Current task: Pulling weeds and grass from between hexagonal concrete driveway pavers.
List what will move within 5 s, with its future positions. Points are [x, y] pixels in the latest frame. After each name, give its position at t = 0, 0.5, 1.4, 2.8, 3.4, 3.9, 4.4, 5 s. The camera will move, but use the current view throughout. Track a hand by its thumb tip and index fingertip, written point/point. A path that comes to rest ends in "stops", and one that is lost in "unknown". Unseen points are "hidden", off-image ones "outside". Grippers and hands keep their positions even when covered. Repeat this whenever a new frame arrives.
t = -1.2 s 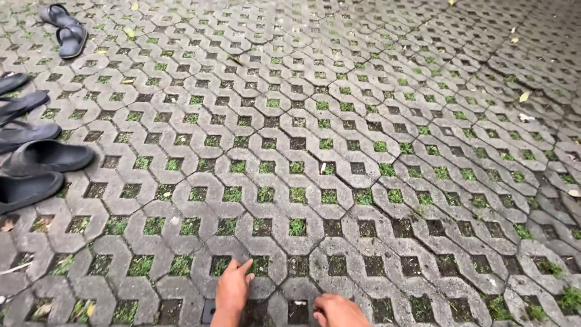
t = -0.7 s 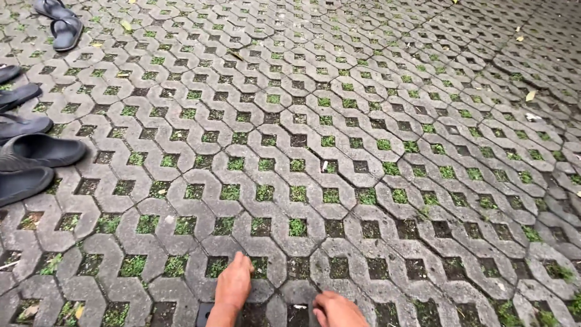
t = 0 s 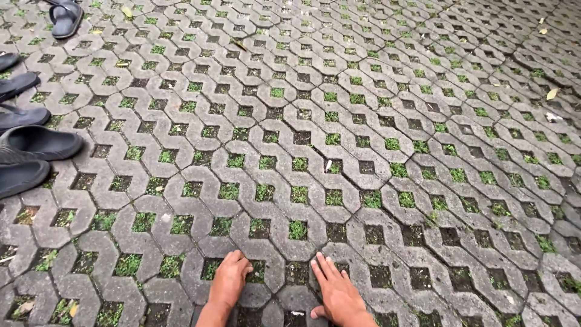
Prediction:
small green weed tuft: [255, 271] [261, 271] [257, 270] [256, 270] [229, 236] stops
sparse grass tuft: [211, 270] [211, 270] [211, 270] [211, 270] [211, 270] [217, 262] stops
left hand: [250, 268]/[246, 267] [259, 268]/[262, 263] [253, 266]/[249, 268] [254, 275]/[250, 274] [216, 270]/[210, 258] [219, 268]/[215, 259] [211, 262]/[213, 253] [215, 251]/[216, 251]

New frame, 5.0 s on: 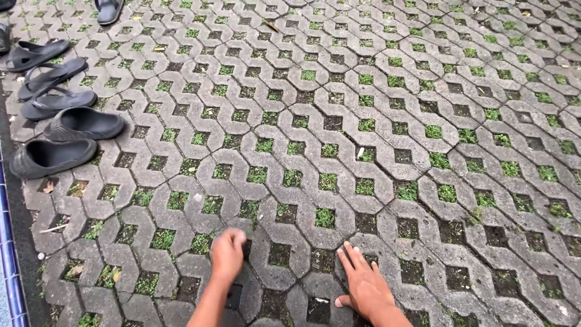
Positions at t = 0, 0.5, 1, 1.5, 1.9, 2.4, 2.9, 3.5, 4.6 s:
leafy green weed clump: [202, 243] [202, 243] [201, 240] [197, 245] [196, 246] [197, 249] [251, 219] [270, 199] hidden
left hand: [240, 235]/[242, 235] [185, 242]/[175, 235] [199, 245]/[195, 239] [195, 234]/[196, 233] [201, 251]/[197, 245] [197, 244]/[195, 243] [263, 231]/[258, 207] [283, 219]/[276, 205] [295, 208]/[297, 208]

